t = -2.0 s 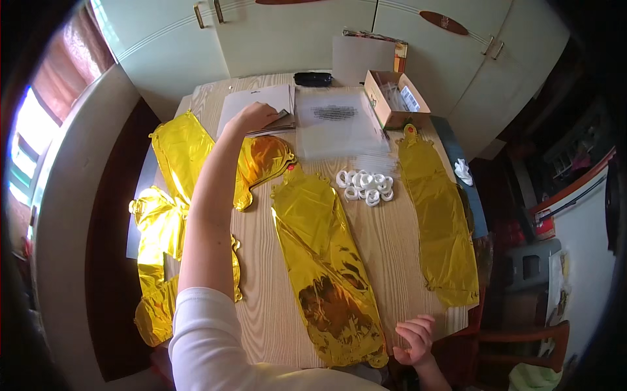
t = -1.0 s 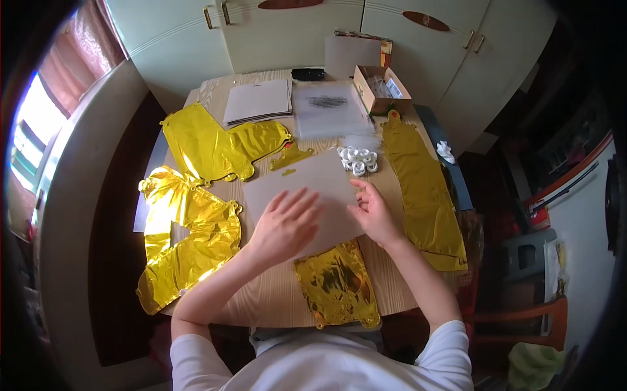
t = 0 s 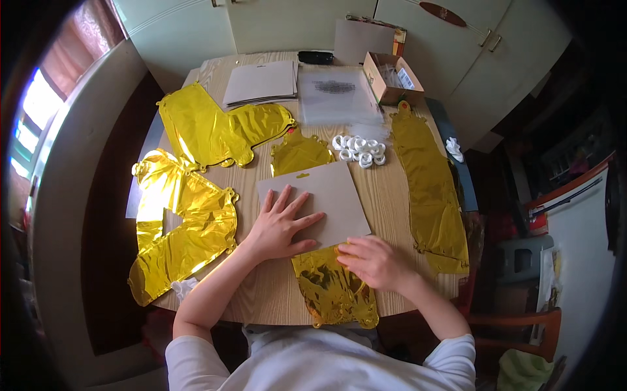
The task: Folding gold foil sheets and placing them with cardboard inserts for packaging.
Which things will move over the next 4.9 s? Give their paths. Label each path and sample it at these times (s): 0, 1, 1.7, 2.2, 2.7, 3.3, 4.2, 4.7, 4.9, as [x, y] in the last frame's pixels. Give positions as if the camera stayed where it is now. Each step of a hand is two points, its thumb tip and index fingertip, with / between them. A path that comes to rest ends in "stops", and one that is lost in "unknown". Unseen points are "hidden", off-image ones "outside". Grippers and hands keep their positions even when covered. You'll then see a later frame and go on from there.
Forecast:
right hand: [352, 268]/[341, 258] [353, 287]/[343, 272] [361, 290]/[355, 273] [352, 249]/[344, 232] [351, 265]/[346, 234] [356, 269]/[355, 230] [357, 244]/[347, 234] stops

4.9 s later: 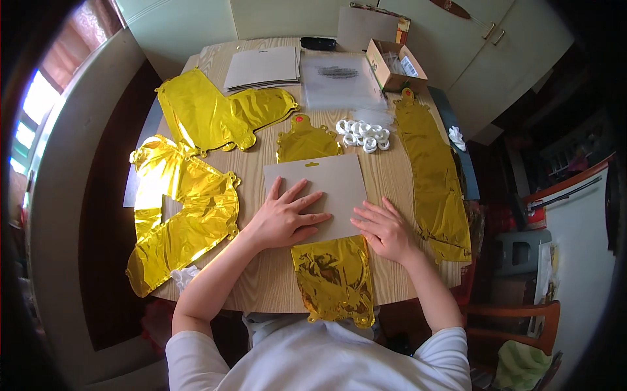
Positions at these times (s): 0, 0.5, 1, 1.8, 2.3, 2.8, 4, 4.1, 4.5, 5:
long gold foil balloon: [327, 250] [327, 250] [326, 256] [321, 235] [318, 260] [320, 255] [320, 249] stops
grey cardboard insert: [317, 197] [318, 200] [317, 200] [319, 238] [318, 264] stops
left hand: [314, 230]/[329, 217] [315, 231]/[328, 216] [313, 230]/[327, 216] [305, 271]/[322, 247] [279, 302]/[285, 283] [322, 330]/[333, 310] [319, 323]/[333, 301] [317, 327]/[322, 299] [304, 324]/[282, 289] [339, 334]/[345, 300]
right hand: [363, 231]/[353, 222] [366, 294]/[349, 253] [363, 276]/[363, 270] [347, 231]/[348, 218] [351, 261]/[348, 256] [353, 259]/[350, 251] [349, 293]/[368, 252] [350, 291]/[368, 252] [352, 284]/[367, 252] [354, 279]/[364, 251]

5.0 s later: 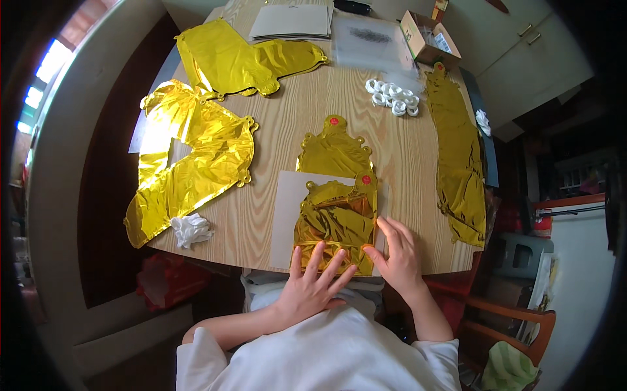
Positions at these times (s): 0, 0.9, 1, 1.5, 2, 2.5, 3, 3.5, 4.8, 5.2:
right hand: [367, 246]/[383, 216] [357, 215]/[379, 173] [362, 218]/[386, 181] [352, 268]/[381, 225] [358, 262]/[378, 222] [359, 258]/[378, 226] [366, 260]/[380, 236] [366, 257]/[377, 240] [368, 248]/[377, 242] [359, 280]/[357, 258]

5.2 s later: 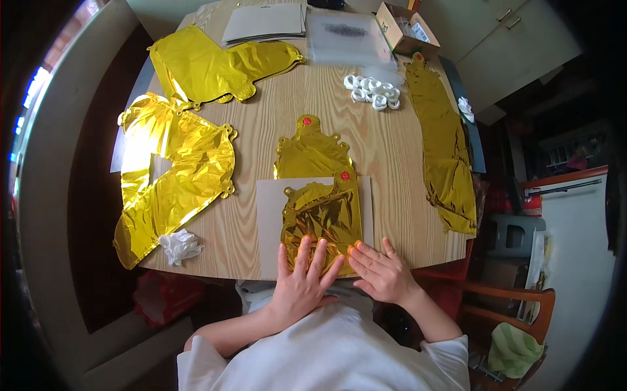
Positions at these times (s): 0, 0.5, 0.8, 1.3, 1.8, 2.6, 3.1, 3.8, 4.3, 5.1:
long gold foil balloon: [318, 207] [317, 204] [319, 204] [321, 204] [320, 202] [317, 199] stops
grey cardboard insert: [315, 226] [315, 226] [318, 220] [322, 210] [413, 169] [418, 170] stops
right hand: [354, 280]/[350, 258] [351, 213]/[348, 184] [356, 172]/[363, 152] [368, 168]/[365, 159] [457, 148]/[452, 144] [348, 208]/[344, 183] [344, 203]/[345, 180] [340, 206]/[340, 160] [345, 213]/[350, 203] [372, 238]/[365, 229]

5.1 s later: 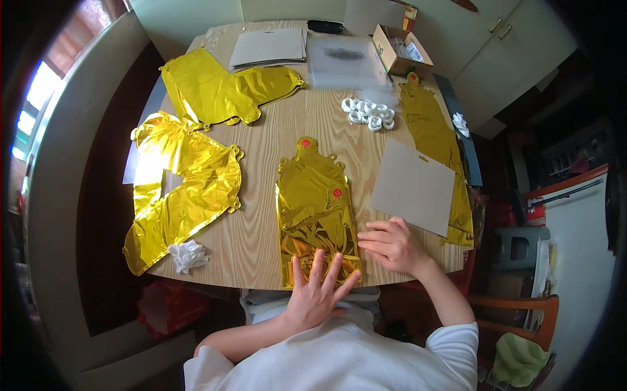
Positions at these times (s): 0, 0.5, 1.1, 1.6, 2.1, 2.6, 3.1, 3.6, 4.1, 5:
left hand: [342, 315]/[361, 273] [340, 315]/[355, 270] [340, 315]/[353, 270] [339, 314]/[354, 270] [341, 314]/[354, 270] [346, 313]/[352, 266] [336, 310]/[326, 264] [324, 308]/[303, 264] [325, 308]/[304, 266] [306, 310]/[299, 264]
right hand: [370, 251]/[363, 243] [374, 261]/[359, 255] [369, 260]/[358, 251] [362, 239]/[355, 229] [356, 199]/[350, 190] [334, 250]/[322, 225] [334, 251]/[321, 225] [331, 252]/[318, 226] [292, 237]/[279, 216] [357, 277]/[362, 268]

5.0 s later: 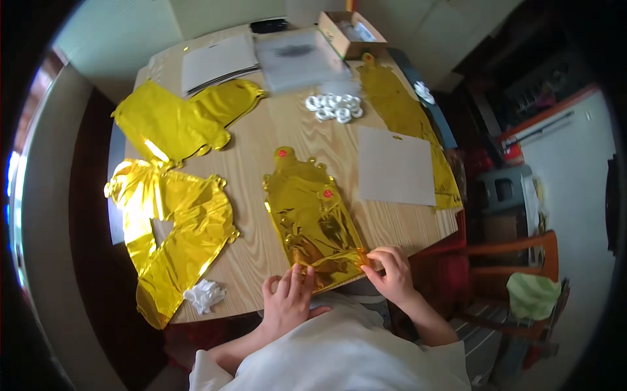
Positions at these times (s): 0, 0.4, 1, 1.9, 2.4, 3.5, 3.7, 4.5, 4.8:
left hand: [328, 308]/[309, 269] [304, 293]/[303, 270] [292, 289]/[282, 268] [352, 299]/[339, 264] [351, 299]/[349, 265] [352, 299]/[355, 267] [352, 299]/[355, 268] [353, 296]/[361, 267] [352, 297]/[361, 268]
right hand: [365, 265]/[368, 257] [354, 279]/[349, 268] [358, 281]/[347, 269] [360, 264]/[366, 246] [357, 260]/[358, 245] [357, 250]/[358, 236] [357, 251]/[356, 235] [358, 250]/[353, 234] [355, 250]/[350, 235]

